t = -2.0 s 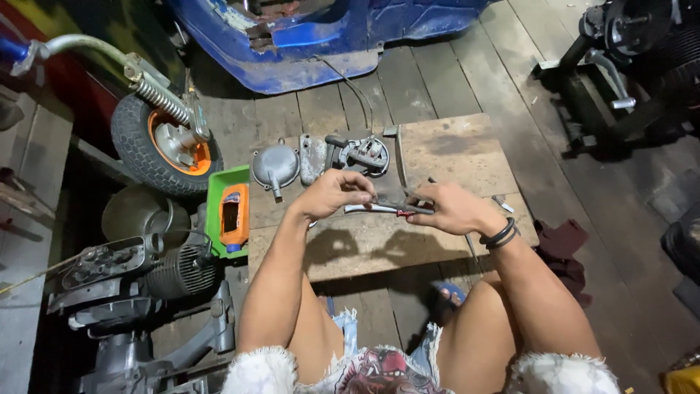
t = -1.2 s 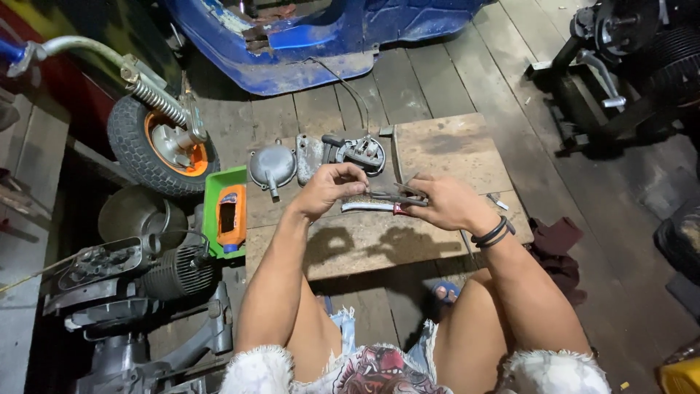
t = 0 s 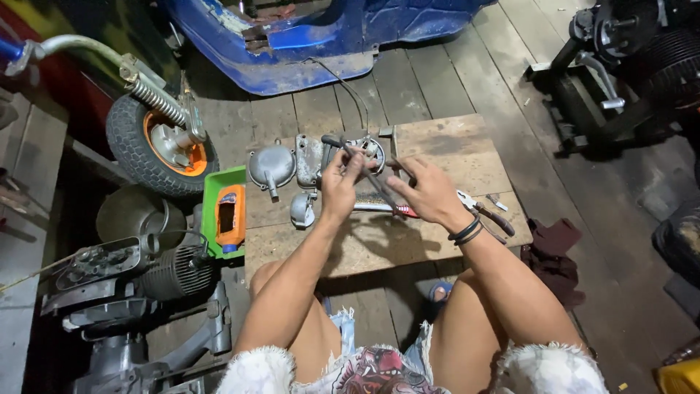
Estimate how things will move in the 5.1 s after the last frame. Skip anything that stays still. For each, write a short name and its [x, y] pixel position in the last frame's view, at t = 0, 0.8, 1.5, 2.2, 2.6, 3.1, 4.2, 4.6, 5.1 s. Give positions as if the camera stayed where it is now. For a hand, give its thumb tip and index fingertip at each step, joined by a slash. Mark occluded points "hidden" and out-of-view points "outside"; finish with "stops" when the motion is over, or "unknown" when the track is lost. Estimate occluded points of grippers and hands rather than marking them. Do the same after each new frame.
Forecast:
dark metal long-nose pliers: [366, 175] [371, 169] [387, 179] [389, 183] [394, 185] [368, 164] [359, 158] [360, 159] [365, 157]
thin file with wooden handle: [396, 165] [412, 156] [420, 166] [426, 173] [445, 160] [435, 140] [419, 151] [411, 167] [412, 177]
left hand: [360, 155]/[365, 151] [373, 164]/[382, 172] [394, 186]/[393, 176] [399, 195]/[397, 177] [391, 203]/[390, 195] [382, 179]/[389, 169] [370, 167]/[378, 166] [374, 169]/[381, 155] [377, 172]/[382, 160]
right hand: [390, 181]/[393, 166] [410, 157]/[408, 186] [398, 177]/[400, 169] [403, 169]/[407, 174] [412, 161]/[420, 165] [437, 145]/[423, 150] [414, 154]/[410, 163] [415, 166]/[402, 167] [400, 177]/[389, 164]

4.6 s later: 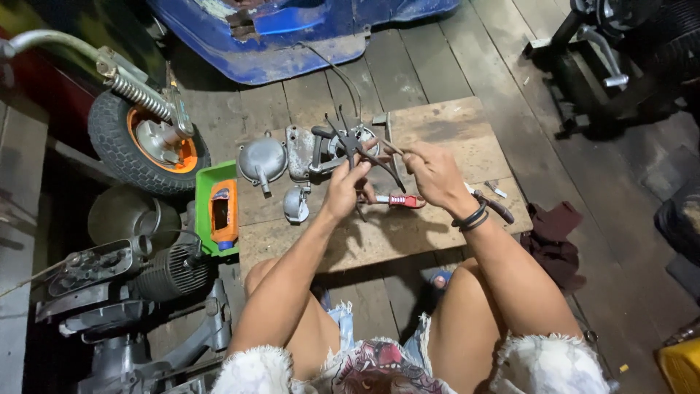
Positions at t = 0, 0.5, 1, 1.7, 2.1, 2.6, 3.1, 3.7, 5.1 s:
dark metal long-nose pliers: [352, 149] [358, 147] [359, 149] [366, 156] [365, 156] [363, 154] [364, 152] [363, 156] [361, 148]
thin file with wooden handle: [405, 155] [405, 167] [427, 174] [444, 170] [440, 176] [439, 179] [441, 178] [441, 178] [430, 168]
left hand: [367, 159]/[374, 144] [370, 162]/[376, 149] [373, 164]/[378, 154] [374, 177]/[367, 182] [376, 177]/[374, 186] [374, 173]/[378, 180] [374, 170]/[376, 177] [375, 173]/[380, 176] [371, 164]/[378, 171]
right hand: [409, 155]/[395, 157] [393, 167]/[381, 154] [393, 166]/[383, 154] [402, 162]/[391, 159] [400, 163]/[394, 163] [394, 168]/[387, 160] [396, 167]/[390, 162] [396, 167]/[393, 163] [409, 154]/[404, 144]

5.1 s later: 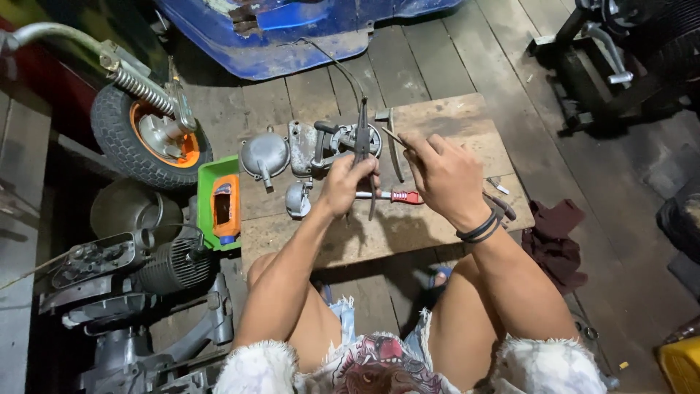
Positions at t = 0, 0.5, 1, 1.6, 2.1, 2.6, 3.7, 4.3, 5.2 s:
dark metal long-nose pliers: [362, 146] [363, 151] [379, 165] [392, 178] [365, 169] [295, 180] [289, 188] stops
thin file with wooden handle: [432, 166] [430, 156] [440, 138] [429, 143] [423, 152] [415, 167] [445, 156] stops
left hand: [372, 162]/[379, 169] [385, 169]/[385, 167] [393, 187]/[396, 184] [397, 189]/[392, 173] [384, 174]/[372, 165] [378, 168]/[361, 165] [373, 170]/[357, 170] stops
right hand: [410, 152]/[405, 142] [413, 147]/[411, 135] [419, 135]/[415, 125] [407, 146]/[405, 149] [428, 136]/[401, 166] [400, 156]/[402, 168] [396, 153]/[395, 153] [390, 154]/[396, 155] [391, 156]/[397, 156]

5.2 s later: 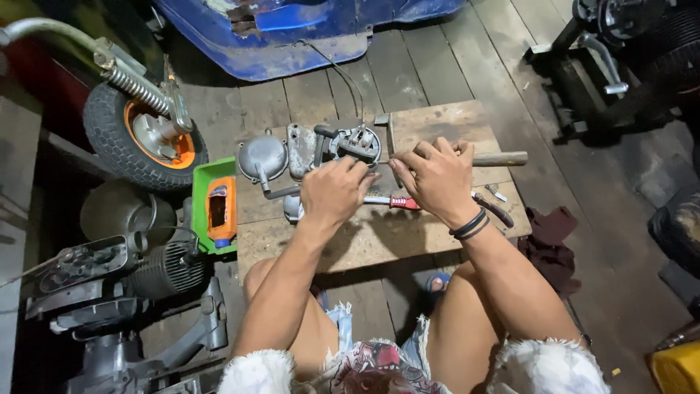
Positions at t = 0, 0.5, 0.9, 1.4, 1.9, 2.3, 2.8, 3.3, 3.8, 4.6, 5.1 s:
dark metal long-nose pliers: [290, 192] [290, 191] [291, 190] [292, 191] [292, 189] [290, 187] [288, 188] [291, 190] [292, 188] [334, 167] [283, 192]
thin file with wooden handle: [448, 161] [453, 160] [450, 161] [449, 161] [446, 162] [447, 160] [448, 158] [448, 158] [449, 154] [419, 176] [430, 174]
left hand: [373, 174]/[360, 176] [375, 174]/[360, 176] [377, 173]/[360, 175] [376, 174]/[361, 174] [377, 175]/[362, 174] [378, 170]/[361, 173] [375, 171]/[358, 170] [379, 172]/[361, 173] [379, 168]/[361, 170] [360, 159]/[347, 168] [367, 168]/[352, 170]
right hand: [394, 160]/[400, 160] [398, 155]/[404, 156] [393, 156]/[399, 157] [390, 157]/[394, 157] [389, 157]/[396, 158] [391, 156]/[397, 156] [390, 154]/[395, 153] [388, 154]/[396, 157] [389, 151]/[394, 149] [406, 160]/[408, 177] [396, 164]/[401, 160]

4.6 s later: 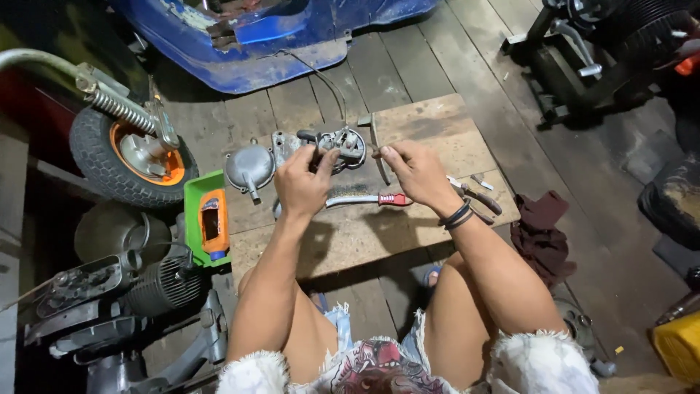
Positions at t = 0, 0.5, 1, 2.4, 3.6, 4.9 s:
dark metal long-nose pliers: [315, 162] [266, 191] [274, 190] [329, 160] [284, 196] [321, 166]
thin file with wooden handle: [399, 164] [411, 161] [415, 148] [422, 157] [419, 173] [411, 166]
left hand: [340, 152]/[328, 162] [348, 160]/[334, 164] [355, 156]/[340, 163] [341, 170]/[327, 172] [351, 187]/[344, 186] [346, 179]/[335, 179]
right hand: [384, 149]/[389, 166] [376, 154]/[382, 150] [397, 144]/[391, 131] [403, 155]/[395, 148] [399, 172]/[408, 177] [393, 167]/[401, 170]

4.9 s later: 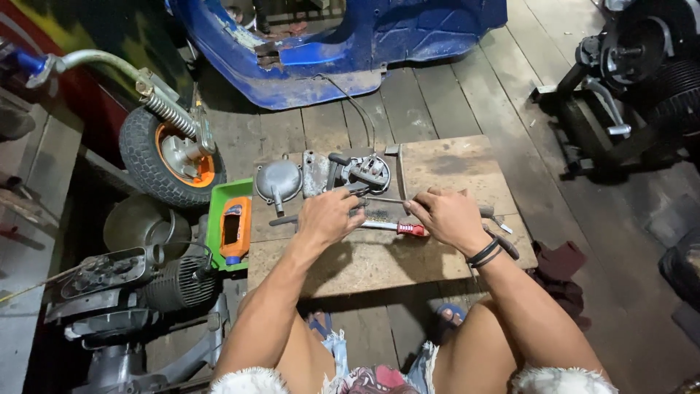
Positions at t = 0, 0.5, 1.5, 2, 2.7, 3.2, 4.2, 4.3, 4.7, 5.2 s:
thin file with wooden handle: [429, 206] [434, 198] [430, 195] [425, 196] [425, 199] [425, 201] [437, 187] [432, 191] [424, 196] [423, 198]
left hand: [363, 211]/[353, 209] [354, 200]/[348, 196] [353, 197]/[350, 192] [361, 203]/[358, 200] [362, 204]/[359, 203] [355, 204]/[350, 203] [354, 203]/[352, 199] [351, 201]/[349, 196] [351, 200]/[348, 196] [358, 203]/[352, 204]
right hand: [411, 205]/[418, 208] [423, 198]/[428, 201] [416, 195]/[415, 191] [410, 197]/[412, 194] [409, 200]/[411, 196] [411, 202]/[413, 198] [424, 185]/[427, 184] [420, 190]/[424, 188] [413, 196]/[418, 195] [409, 196]/[414, 193]

